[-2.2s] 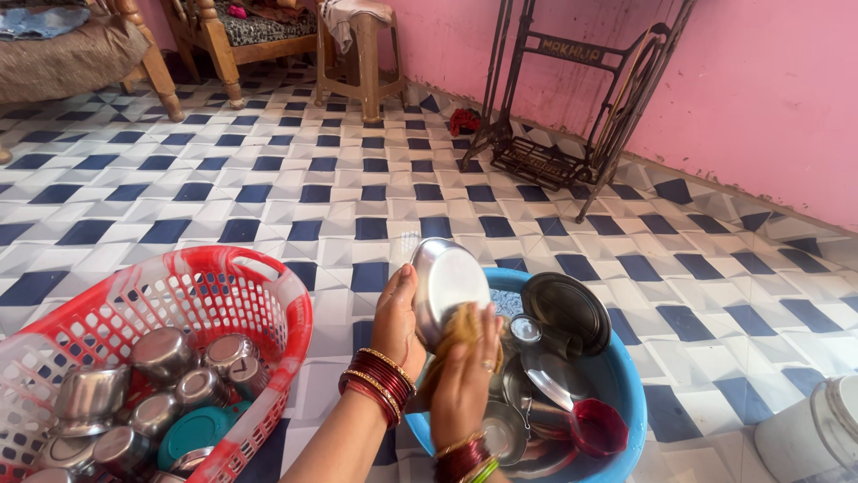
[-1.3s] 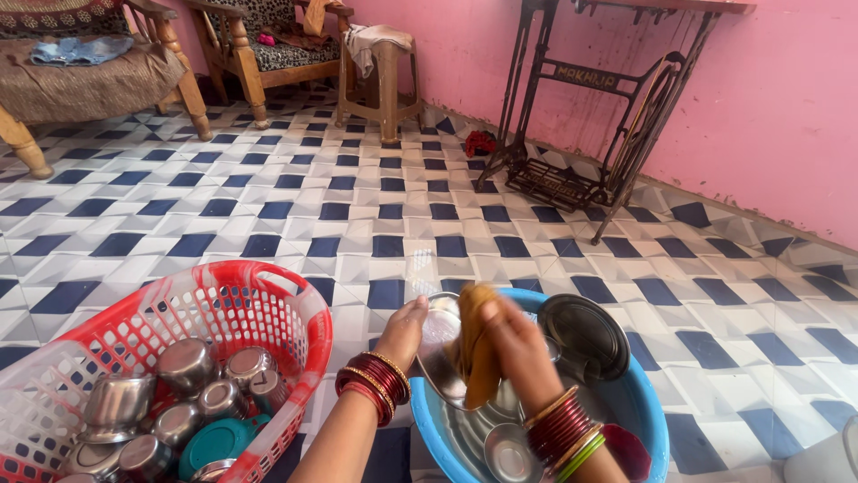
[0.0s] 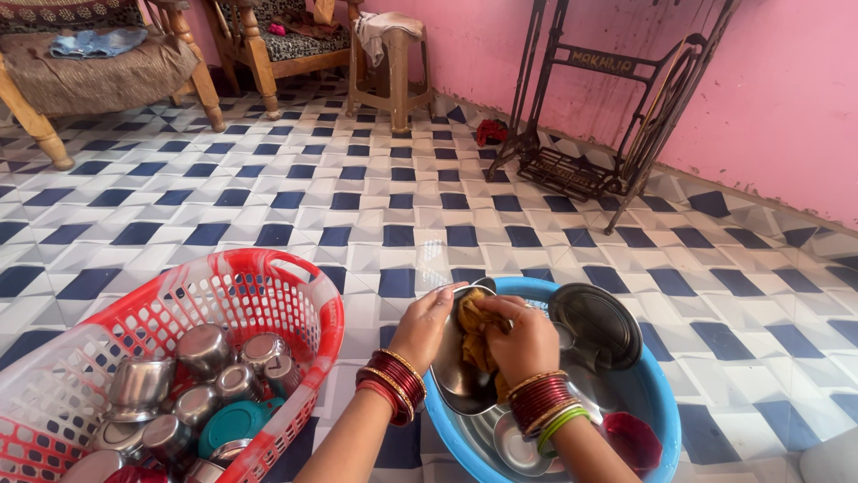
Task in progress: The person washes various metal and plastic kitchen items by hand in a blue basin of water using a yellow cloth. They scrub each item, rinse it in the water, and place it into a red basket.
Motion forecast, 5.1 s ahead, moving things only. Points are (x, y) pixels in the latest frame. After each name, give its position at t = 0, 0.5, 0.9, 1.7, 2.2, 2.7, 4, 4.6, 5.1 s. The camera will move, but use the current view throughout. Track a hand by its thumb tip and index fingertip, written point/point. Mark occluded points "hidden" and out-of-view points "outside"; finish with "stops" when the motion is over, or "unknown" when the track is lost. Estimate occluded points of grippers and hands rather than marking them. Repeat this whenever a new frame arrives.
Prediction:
small deep steel plate: (463, 352) (458, 337) (481, 358) (438, 324) (404, 332) (307, 337) (236, 340) (269, 310) (257, 301)
yellow cloth: (476, 335) (485, 343) (489, 321) (443, 397) (472, 377) (382, 399) (300, 421) (291, 407) (291, 407)
left hand: (446, 288)/(465, 288) (438, 282)/(449, 279) (471, 295)/(476, 286) (414, 281)/(419, 279) (378, 289)/(373, 290) (269, 306)/(275, 282) (170, 334)/(192, 313) (199, 286)/(184, 275) (243, 290)/(238, 293)
right hand: (493, 327)/(479, 302) (484, 368)/(481, 377) (502, 329)/(490, 309) (460, 393)/(446, 380) (491, 335)/(487, 342) (345, 364)/(364, 360) (257, 381)/(265, 381) (278, 315)/(291, 314) (268, 352)/(275, 333)

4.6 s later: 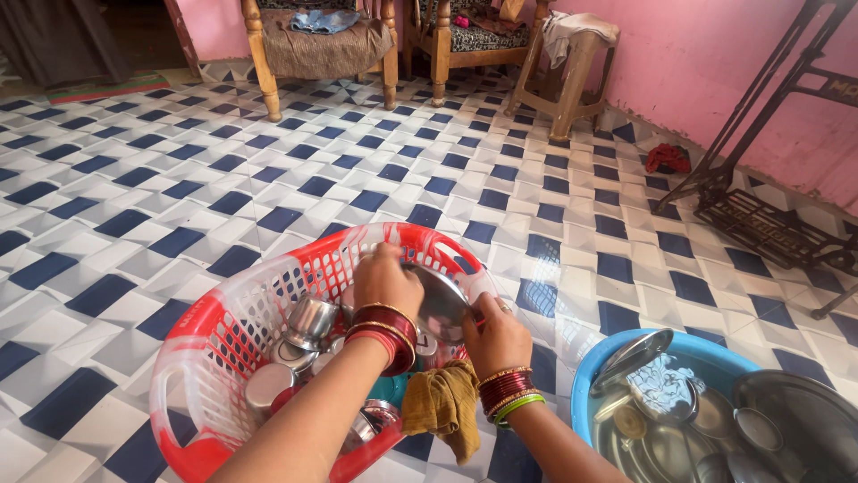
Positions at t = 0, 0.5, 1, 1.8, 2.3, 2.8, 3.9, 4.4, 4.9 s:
small deep steel plate: (440, 298) (419, 280) (436, 306) (443, 306) (453, 329) stops
wide flat steel plate: (633, 358) (633, 358) (633, 358) (633, 358) (633, 358) (644, 352) (650, 367) (708, 386) (579, 348)
left hand: (406, 263)/(395, 249) (423, 272)/(415, 273) (440, 304)/(438, 305) (459, 310)/(457, 317) (594, 326)/(586, 324) (654, 360)/(642, 350) (693, 347)/(683, 344) (754, 379)/(753, 366) (552, 315)/(543, 305)
right hand: (466, 311)/(478, 314) (444, 344)/(449, 325) (451, 355)/(458, 336) (447, 350)/(454, 325) (602, 399)/(611, 378) (659, 468)/(662, 456) (697, 463)/(704, 441) (722, 471)/(760, 421) (647, 428)/(664, 393)

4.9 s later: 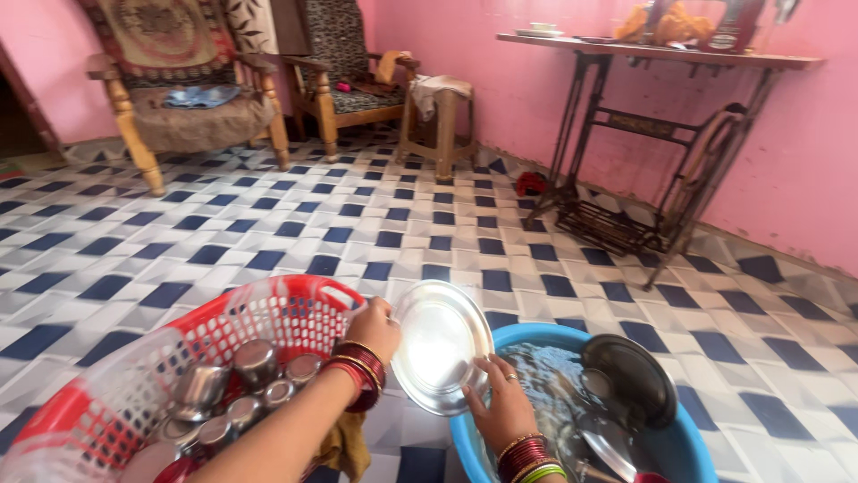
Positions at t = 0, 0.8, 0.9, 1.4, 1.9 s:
yellow cloth: (343, 443) (350, 427) (360, 422) (457, 336) (477, 367)
wide flat steel plate: (438, 346) (289, 367) (294, 365) (394, 336) (517, 376)
left hand: (393, 319)/(387, 313) (231, 349)/(225, 344) (233, 341)/(231, 337) (340, 297)/(340, 296) (453, 326)/(457, 326)
right hand: (466, 388)/(477, 359) (344, 436)/(351, 418) (356, 421)/(362, 405) (458, 337)/(469, 320) (473, 398)/(474, 345)

